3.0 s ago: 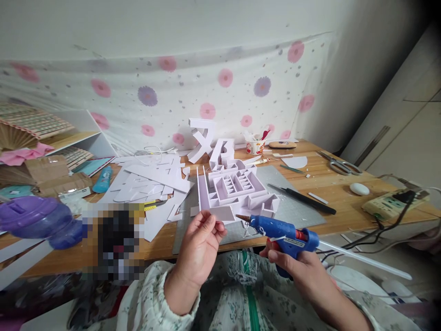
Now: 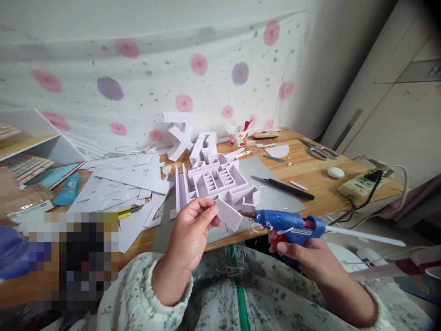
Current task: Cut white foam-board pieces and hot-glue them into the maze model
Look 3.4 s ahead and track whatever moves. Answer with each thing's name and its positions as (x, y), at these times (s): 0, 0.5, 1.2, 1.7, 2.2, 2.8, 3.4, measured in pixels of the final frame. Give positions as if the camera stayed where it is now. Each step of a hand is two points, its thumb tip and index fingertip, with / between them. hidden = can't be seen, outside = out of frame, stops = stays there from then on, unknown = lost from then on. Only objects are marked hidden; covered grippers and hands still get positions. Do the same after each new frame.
blue hot glue gun: (289, 226) (341, 182) (323, 175) (297, 182) stops
small white foam-board rectangle: (228, 215) (232, 196) (235, 195) (238, 203) stops
left hand: (220, 207)/(214, 206) (223, 195)/(224, 193) (230, 192)/(234, 194) (232, 201)/(238, 204) stops
right hand: (277, 244)/(273, 240) (322, 187)/(324, 189) (324, 189)/(332, 182) (278, 204)/(278, 200) (276, 205)/(275, 203) (274, 206)/(273, 203) (273, 207)/(271, 204)

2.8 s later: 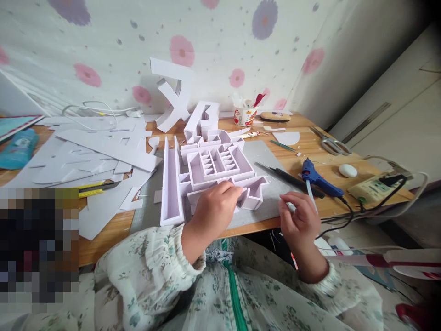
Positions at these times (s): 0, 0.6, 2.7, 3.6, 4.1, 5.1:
blue hot glue gun: (316, 177) (316, 177) (314, 196) (286, 184) (284, 184) (305, 181)
right hand: (282, 202)/(281, 199) (280, 203)/(279, 200) (298, 210)/(301, 206) (287, 200)/(288, 196) (287, 199)/(287, 196) (294, 199)/(301, 199)

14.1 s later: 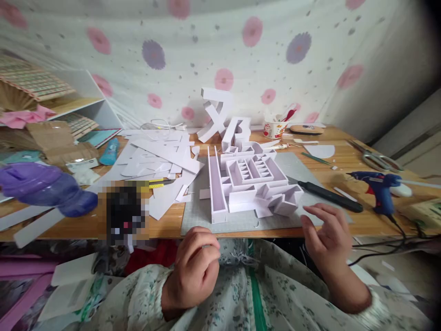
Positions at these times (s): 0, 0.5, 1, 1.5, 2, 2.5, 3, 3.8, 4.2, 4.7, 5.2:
left hand: (209, 249)/(220, 260) (257, 242)/(269, 235) (263, 232)/(270, 227) (268, 229)/(281, 219) (269, 226)/(285, 212) (265, 229)/(283, 213) (258, 222)/(273, 206) (262, 223)/(279, 195) (262, 221)/(279, 192) stops
right hand: (303, 215)/(303, 208) (290, 200)/(284, 195) (289, 195)/(284, 193) (286, 200)/(286, 193) (284, 202)/(284, 196) (284, 201)/(282, 197) (290, 205)/(290, 192) (281, 202)/(284, 195) stops

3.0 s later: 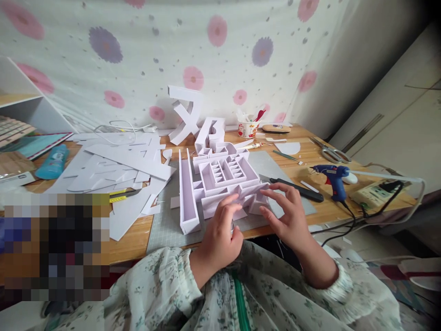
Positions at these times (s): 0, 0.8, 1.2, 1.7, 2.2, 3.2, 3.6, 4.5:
left hand: (232, 228)/(245, 210) (237, 227)/(250, 198) (237, 226)/(251, 194) (237, 227)/(250, 194) (238, 226)/(250, 193) (236, 227)/(250, 195) stops
right hand: (262, 206)/(261, 193) (254, 203)/(257, 196) (254, 202)/(256, 197) (254, 202)/(256, 198) (253, 202)/(256, 197) (254, 201)/(254, 197) (253, 201)/(254, 198) (255, 205)/(258, 197)

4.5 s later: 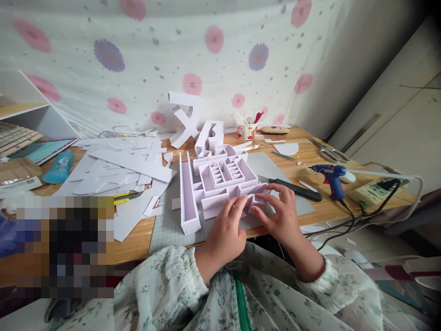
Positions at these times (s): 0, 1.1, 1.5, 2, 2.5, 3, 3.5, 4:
left hand: (235, 226)/(248, 197) (243, 256)/(238, 252) (242, 290)/(226, 269) (238, 276)/(228, 264) (238, 272)/(228, 264) (240, 263)/(231, 265) (181, 243)/(186, 242) (172, 213)/(180, 201)
right hand: (254, 205)/(256, 196) (245, 274)/(234, 270) (225, 309)/(228, 307) (220, 298)/(221, 294) (221, 293)/(220, 288) (229, 282)/(227, 283) (269, 233)/(268, 230) (271, 219)/(276, 207)

